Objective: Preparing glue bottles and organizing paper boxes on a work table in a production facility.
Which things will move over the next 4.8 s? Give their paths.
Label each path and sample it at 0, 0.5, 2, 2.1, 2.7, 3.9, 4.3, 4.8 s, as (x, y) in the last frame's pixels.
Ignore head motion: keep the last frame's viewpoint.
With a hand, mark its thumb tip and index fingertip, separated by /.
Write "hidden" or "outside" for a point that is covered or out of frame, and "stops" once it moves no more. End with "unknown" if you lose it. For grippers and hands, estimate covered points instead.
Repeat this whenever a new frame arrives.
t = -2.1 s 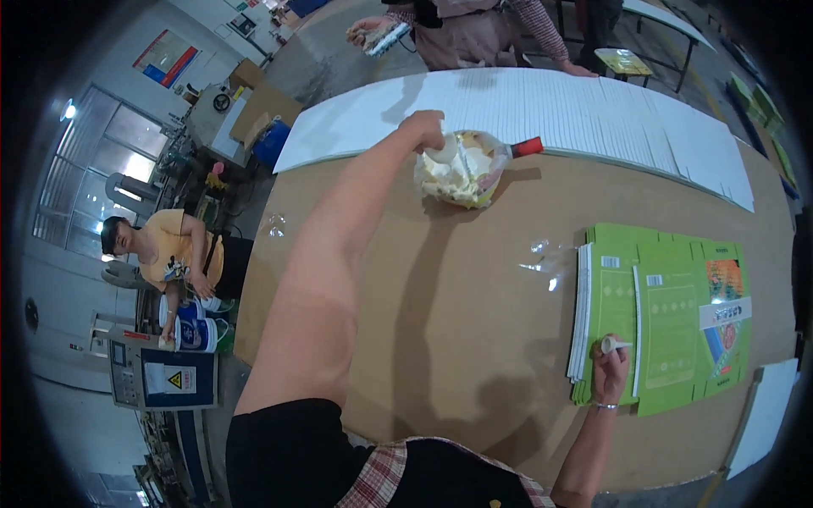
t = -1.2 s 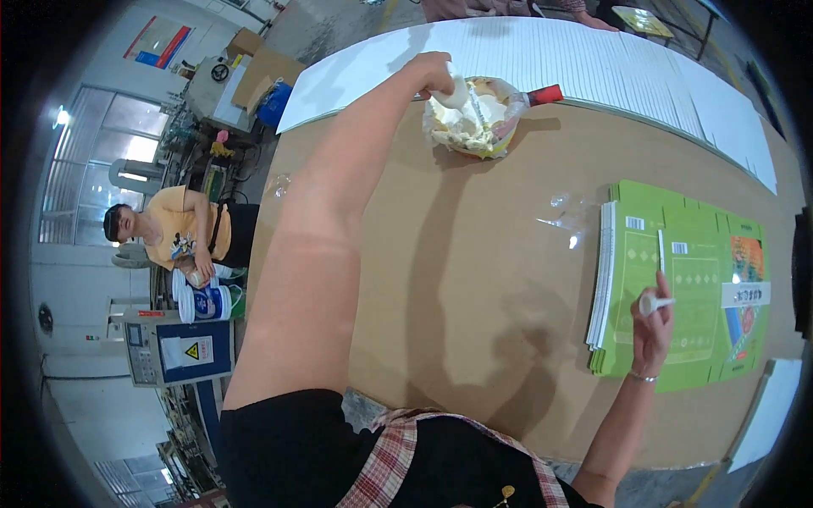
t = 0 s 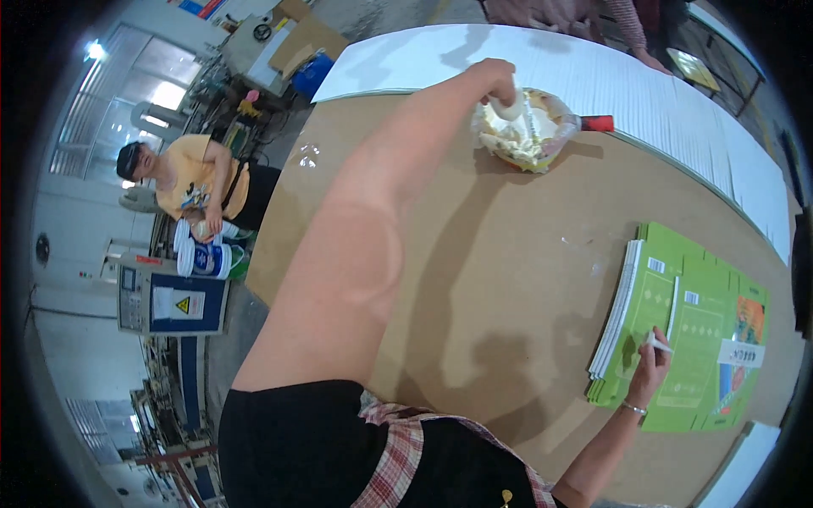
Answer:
left hand: (506, 106)/(507, 79) (512, 107)/(510, 89) (508, 107)/(510, 77) (509, 109)/(509, 77) (510, 104)/(507, 84) (505, 92)/(516, 86) (507, 98)/(518, 89) (513, 117)/(515, 94)
right hand: (646, 344)/(654, 329) (646, 351)/(650, 339) (636, 350)/(644, 342) stops

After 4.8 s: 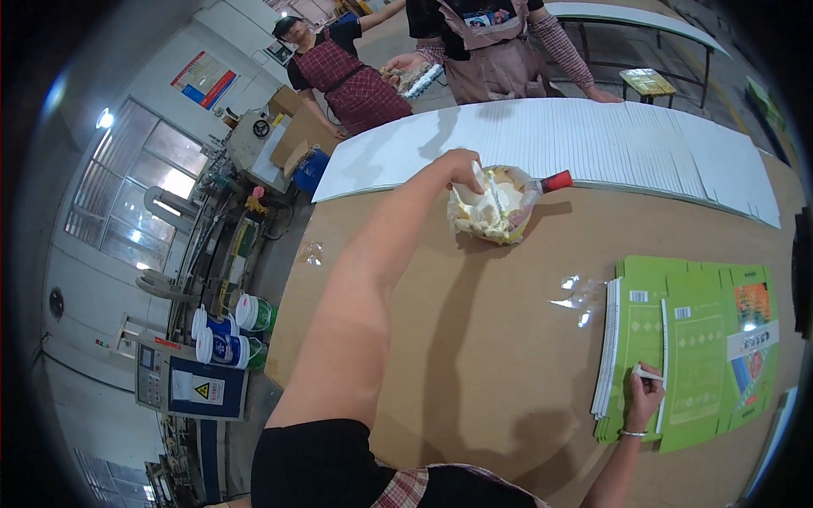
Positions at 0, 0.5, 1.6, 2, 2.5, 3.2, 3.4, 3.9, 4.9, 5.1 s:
white pointed nozzle cap: (647, 373) (647, 372) (661, 323) (653, 327) stops
left hand: (478, 192)/(477, 170) (473, 187)/(477, 164) (478, 189)/(482, 162) (469, 188)/(471, 167) (471, 193)/(475, 172) (468, 184)/(473, 163) (466, 182)/(472, 162) (468, 179)/(475, 158) stops
right hand: (634, 376)/(641, 368) (636, 376)/(644, 366) (652, 323)/(657, 317) (642, 324)/(649, 318) stops

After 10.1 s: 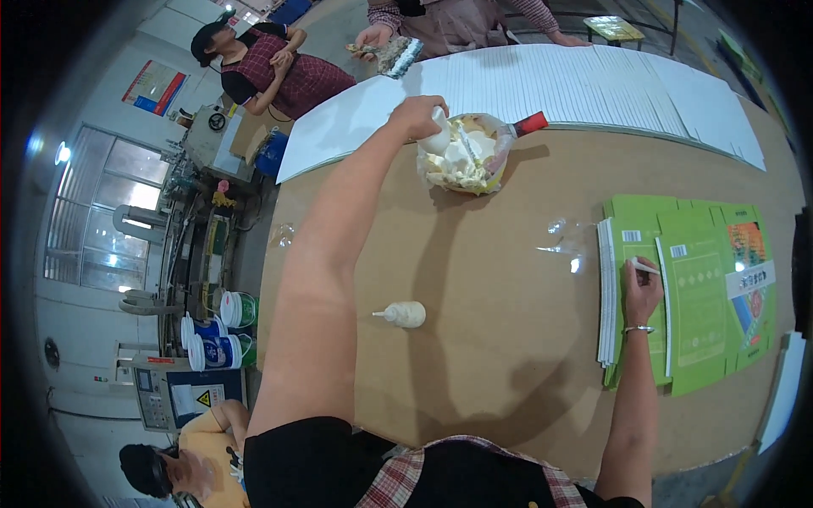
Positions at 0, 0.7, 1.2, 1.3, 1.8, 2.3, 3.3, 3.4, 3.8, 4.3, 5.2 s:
white plastic glue bottle: (434, 135) (442, 135) (443, 134) (444, 135) (436, 133) (417, 151) (436, 147) (439, 147) (446, 146) (410, 136) (487, 340)
white pointed nozzle cap: (643, 267) (643, 267) (642, 267) (643, 266) (643, 267) (643, 267) (645, 268) (644, 267) (644, 266) (642, 264) (511, 328)
left hand: (435, 130)/(442, 115) (442, 133)/(442, 116) (447, 132)/(443, 116) (448, 133)/(444, 117) (438, 134)/(431, 117) (411, 135)/(409, 141) (423, 130)/(411, 143) (429, 130)/(412, 142) (433, 129)/(428, 143) (391, 137)/(415, 133) (462, 327)/(493, 324)
right hand: (629, 263)/(638, 259) (629, 264)/(638, 259) (630, 264)/(638, 259) (630, 264)/(638, 259) (630, 263)/(639, 259) (629, 263)/(637, 259) (630, 264)/(639, 259) (631, 264)/(640, 260) (630, 263)/(638, 259) (629, 262)/(638, 258) (503, 352)/(496, 323)

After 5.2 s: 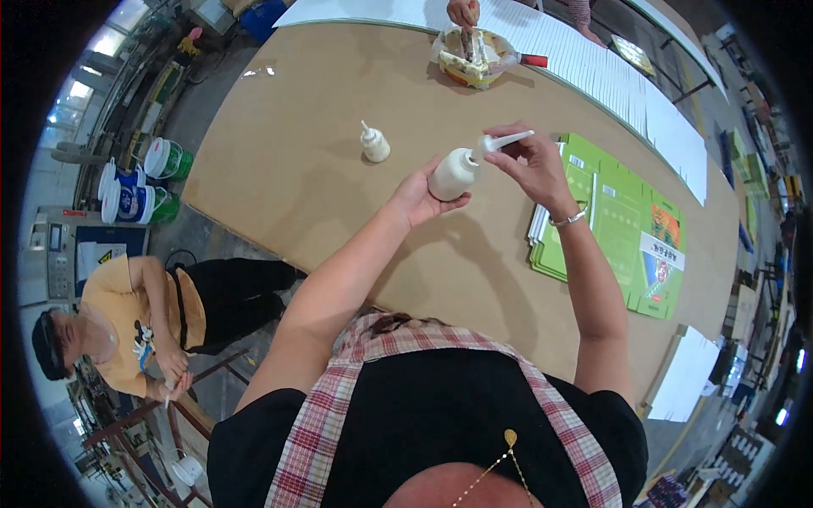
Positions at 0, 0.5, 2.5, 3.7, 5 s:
white plastic glue bottle: (453, 175) (440, 202) (501, 236) hidden (484, 248)
white pointed nozzle cap: (503, 141) (468, 191) (520, 235) hidden (492, 249)
smudged plastic glue bottle: (375, 146) (375, 146) (400, 192) (439, 218) (434, 32)
smudged pointed nozzle cap: (365, 128) (365, 128) (395, 185) (419, 196) (574, 186)
left hand: (437, 156)/(461, 166) (424, 178)/(450, 185) (417, 205)/(403, 182) (443, 257)/(475, 225) (429, 46)/(427, 29)
right hand: (492, 156)/(491, 136) (464, 203)/(463, 182) (491, 246)/(513, 225) (449, 231)/(462, 208) (559, 193)/(570, 189)

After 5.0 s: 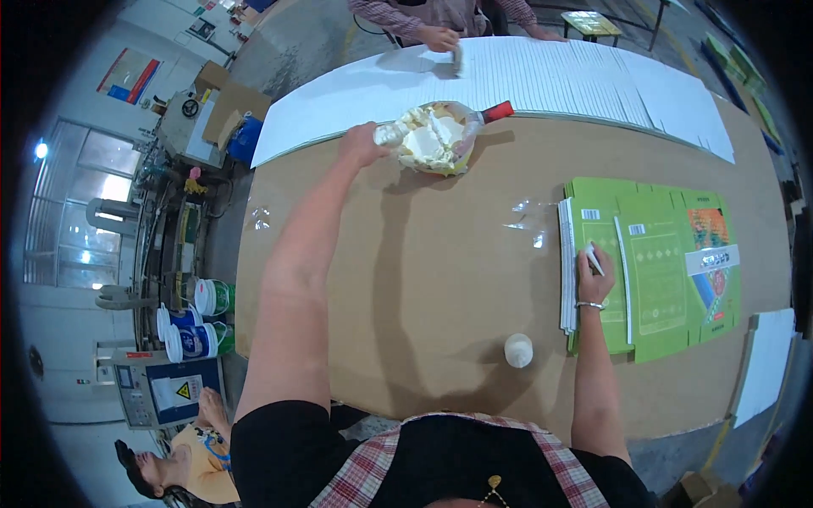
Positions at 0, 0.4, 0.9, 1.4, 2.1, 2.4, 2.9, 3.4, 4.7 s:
smudged plastic glue bottle: (387, 135) (392, 122) (400, 119) (405, 121) (409, 120) (411, 119) (409, 118) (409, 117) (450, 123)
left hand: (390, 153)/(380, 132) (382, 132)/(382, 119) (387, 114)/(389, 113) (387, 123)/(397, 107) (397, 125)/(403, 114) (398, 121)/(406, 112) (405, 126)/(402, 108) (419, 128)/(399, 108) (442, 113)/(442, 102)

